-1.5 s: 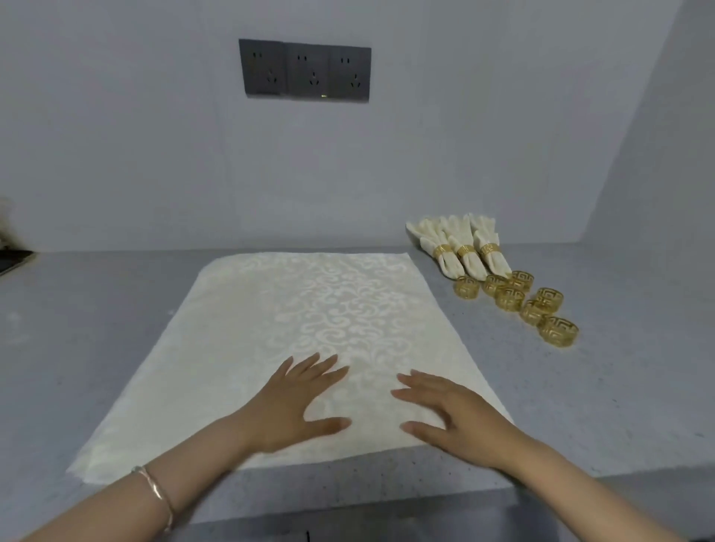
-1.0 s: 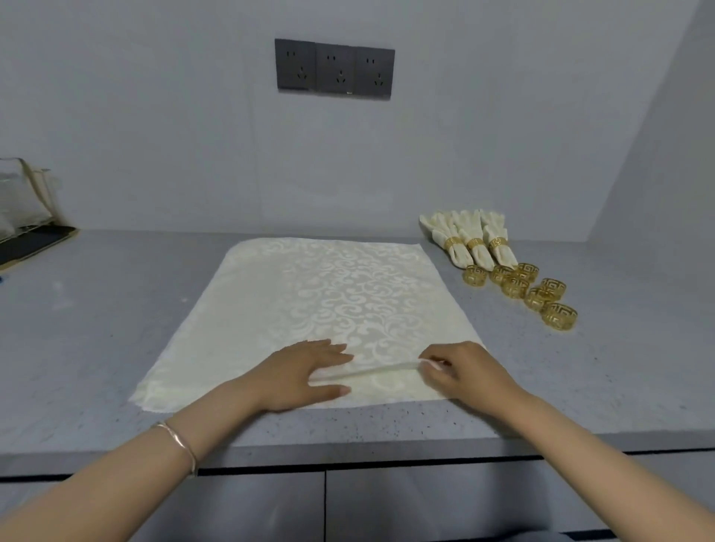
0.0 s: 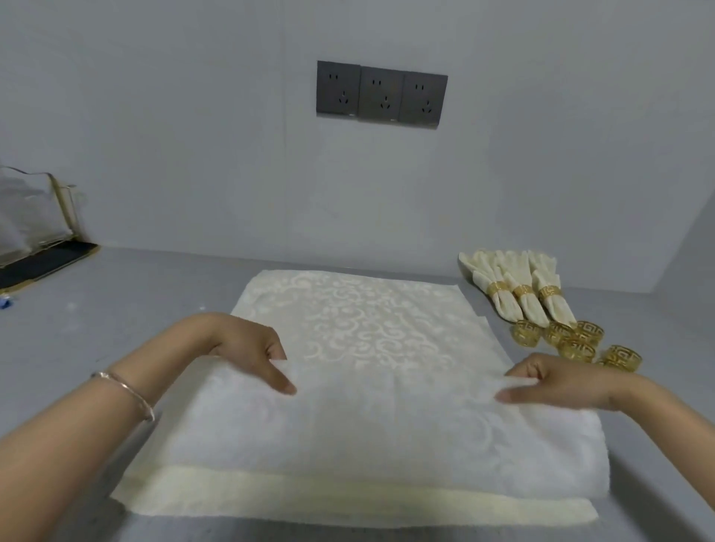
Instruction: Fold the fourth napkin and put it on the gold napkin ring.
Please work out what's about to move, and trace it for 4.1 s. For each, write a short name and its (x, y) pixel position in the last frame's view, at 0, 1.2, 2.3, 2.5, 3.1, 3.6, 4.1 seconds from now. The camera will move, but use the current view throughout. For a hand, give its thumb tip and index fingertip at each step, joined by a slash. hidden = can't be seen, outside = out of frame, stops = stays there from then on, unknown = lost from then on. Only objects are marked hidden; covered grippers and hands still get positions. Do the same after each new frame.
cream patterned cloth napkin: (374, 397) (367, 335) (367, 347) (367, 347) (368, 347) (355, 376) (356, 377)
left hand: (295, 391)/(260, 376) (313, 300)/(313, 283) (287, 347)/(276, 322) (288, 344)/(273, 321) (302, 373)/(326, 349) (316, 415)/(323, 384) (287, 359)/(273, 331)
right hand: (496, 396)/(517, 417) (448, 307)/(451, 293) (482, 369)/(494, 348) (483, 368)/(496, 349) (436, 392)/(415, 369) (429, 440)/(418, 416) (316, 334)/(330, 311)

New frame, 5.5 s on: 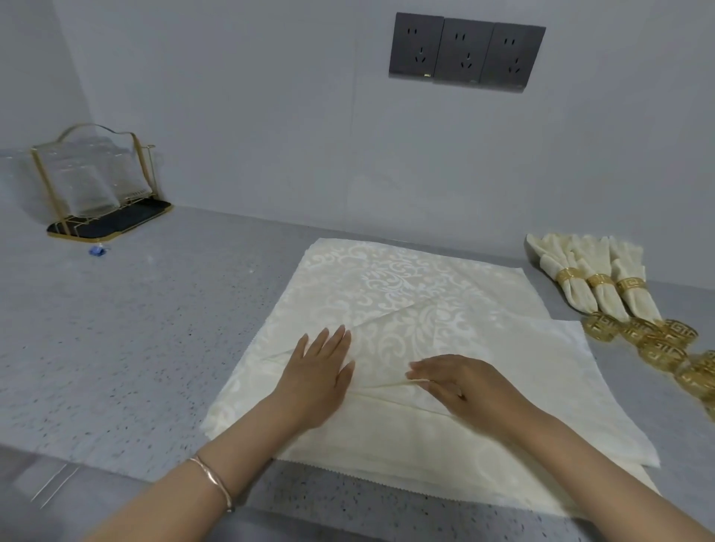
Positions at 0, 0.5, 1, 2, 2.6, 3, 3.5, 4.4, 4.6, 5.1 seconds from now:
left hand: (349, 358)/(347, 325) (371, 333)/(367, 309) (373, 336)/(366, 306) (395, 346)/(398, 320) (393, 348)/(397, 322) (397, 344)/(401, 320) (437, 347)/(421, 317) (438, 344)/(435, 317) (440, 345)/(436, 320) (450, 359)/(448, 328)
right hand: (422, 377)/(404, 370) (413, 362)/(414, 382) (391, 329)/(391, 306) (419, 391)/(405, 372) (418, 388)/(409, 377) (428, 388)/(415, 381) (534, 350)/(566, 326) (502, 393)/(485, 380) (503, 405)/(481, 389) (493, 373)/(474, 355)

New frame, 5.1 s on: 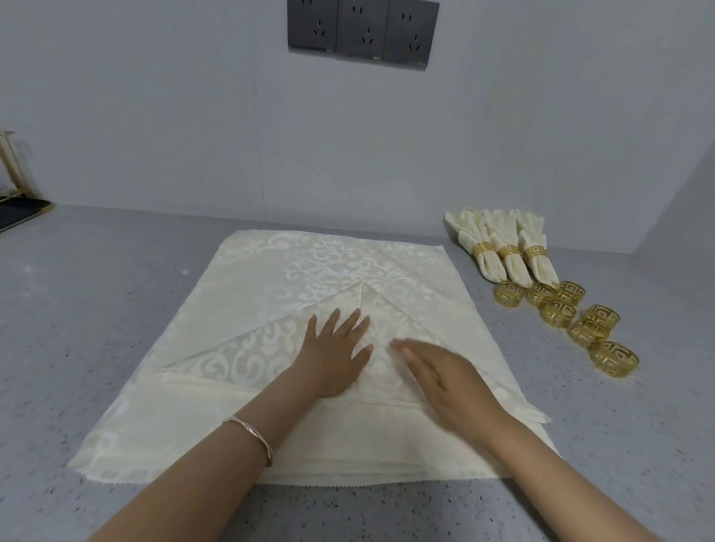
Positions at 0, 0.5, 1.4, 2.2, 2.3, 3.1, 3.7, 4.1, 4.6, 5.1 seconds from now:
cream patterned cloth napkin: (360, 349) (360, 349) (360, 349) (355, 347) (354, 344) (334, 347) (332, 348) (332, 348) (340, 340) (364, 363)
left hand: (369, 343)/(367, 312) (369, 344)/(366, 311) (371, 372)/(361, 333) (375, 387)/(367, 388) (385, 385)/(367, 390) (365, 364)/(364, 331) (366, 373)/(366, 331) (362, 369)/(364, 334) (356, 326)/(363, 318) (299, 357)/(341, 351)
right hand: (402, 352)/(388, 336) (401, 339)/(399, 313) (432, 417)/(418, 363) (499, 355)/(495, 351) (475, 314)/(478, 308) (375, 292)/(382, 286) (390, 400)/(369, 362) (420, 354)/(410, 324) (338, 392)/(332, 396) (423, 398)/(413, 394)

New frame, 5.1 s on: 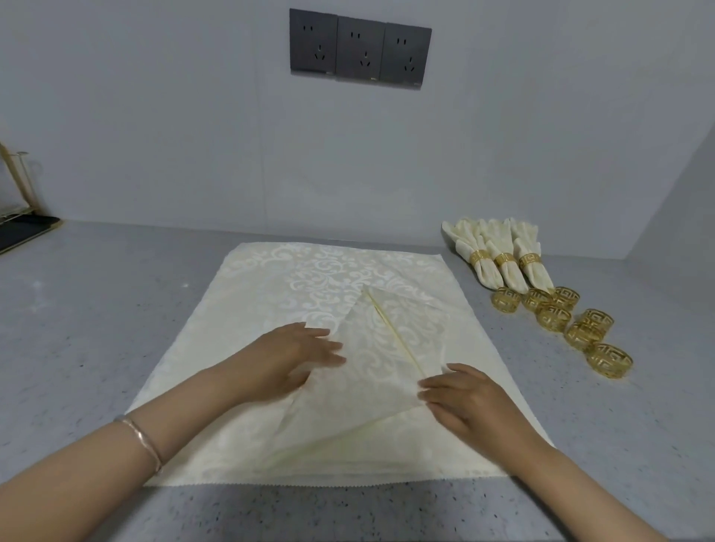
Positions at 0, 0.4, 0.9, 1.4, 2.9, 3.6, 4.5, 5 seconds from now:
cream patterned cloth napkin: (369, 369) (375, 342) (387, 340) (402, 356) (399, 354) (394, 351) (388, 350) (422, 381)
left hand: (306, 364)/(346, 358) (321, 347)/(327, 358) (343, 333)/(330, 340) (359, 316)/(360, 310) (393, 370)/(403, 337) (395, 373)/(402, 339) (382, 326)/(366, 296) (387, 371)/(371, 333)
right hand: (427, 401)/(417, 398) (411, 385)/(418, 391) (425, 315)/(427, 301) (445, 341)/(448, 333) (414, 330)/(406, 307) (455, 372)/(441, 359) (423, 341)/(435, 347) (427, 334)/(432, 325)

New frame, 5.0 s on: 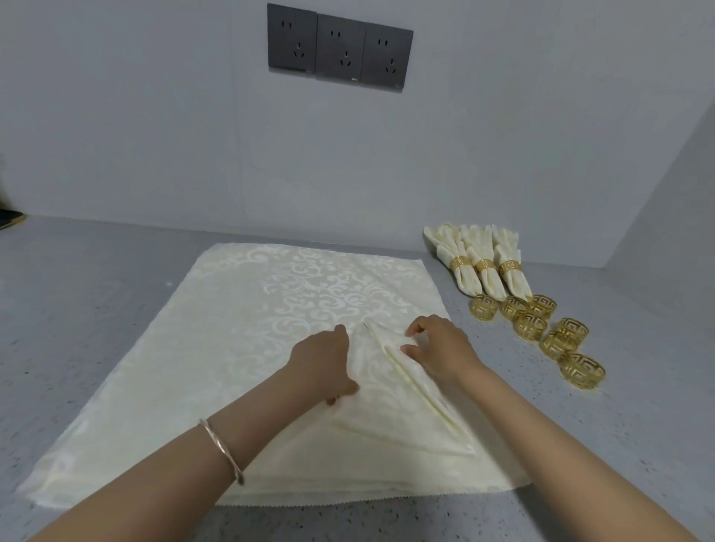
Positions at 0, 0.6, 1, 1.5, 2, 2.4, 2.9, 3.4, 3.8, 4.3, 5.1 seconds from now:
cream patterned cloth napkin: (393, 391) (397, 393) (397, 393) (388, 389) (393, 377) (397, 373) (399, 373) (396, 370) (402, 346) (393, 387) (401, 371)
left hand: (356, 381)/(342, 340) (393, 378)/(405, 350) (390, 382)/(404, 348) (362, 424)/(381, 371) (368, 391)/(357, 377) (377, 358)/(362, 361) (383, 366)/(401, 350) (389, 340)/(393, 349) (381, 394)/(394, 313) (387, 418)/(395, 358) (380, 348)/(347, 331)
right hand: (401, 342)/(407, 332) (412, 353)/(409, 327) (440, 440)/(423, 395) (413, 444)/(415, 417) (415, 421)/(436, 438) (417, 406)/(408, 374) (409, 407)/(411, 394) (418, 438)/(409, 409) (397, 357)/(395, 359) (421, 364)/(416, 362) (409, 384)/(419, 374)

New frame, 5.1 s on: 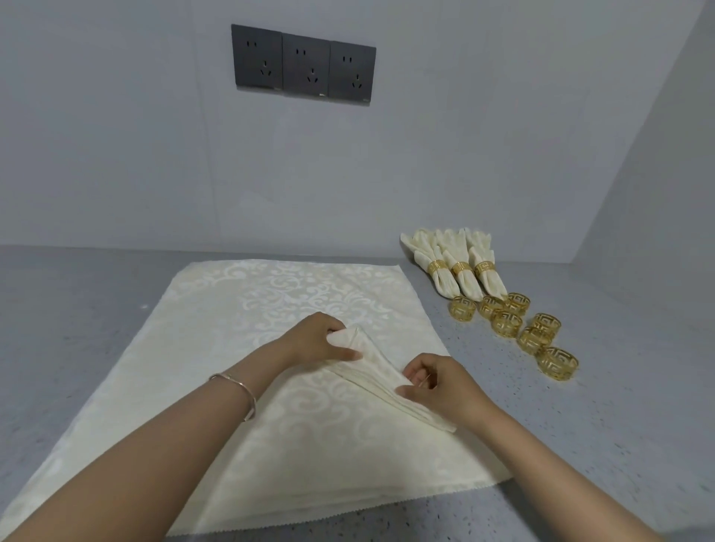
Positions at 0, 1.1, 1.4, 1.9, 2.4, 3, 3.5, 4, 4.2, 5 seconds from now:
cream patterned cloth napkin: (385, 378) (457, 375) (458, 355) (444, 345) (415, 360) (416, 362) (397, 360) (424, 292) (454, 278) (510, 261)
gold napkin ring: (556, 363) (556, 363) (561, 362) (517, 354) (437, 371) (415, 362) (412, 367) (440, 312) (468, 296) (513, 268)
left hand: (364, 356)/(329, 342) (443, 365)/(444, 359) (456, 350)/(447, 346) (443, 342)/(430, 339) (407, 353)/(409, 342) (419, 377)/(422, 347) (393, 355)/(379, 285) (438, 288)/(417, 277) (469, 270)/(450, 261) (475, 265)/(469, 258)
right hand: (394, 390)/(403, 379) (478, 370)/(476, 380) (538, 362)/(567, 339) (516, 344)/(516, 341) (460, 372)/(458, 365) (468, 370)/(469, 367) (408, 389)/(413, 346) (426, 321)/(444, 306) (455, 303)/(472, 294) (503, 267)/(515, 277)

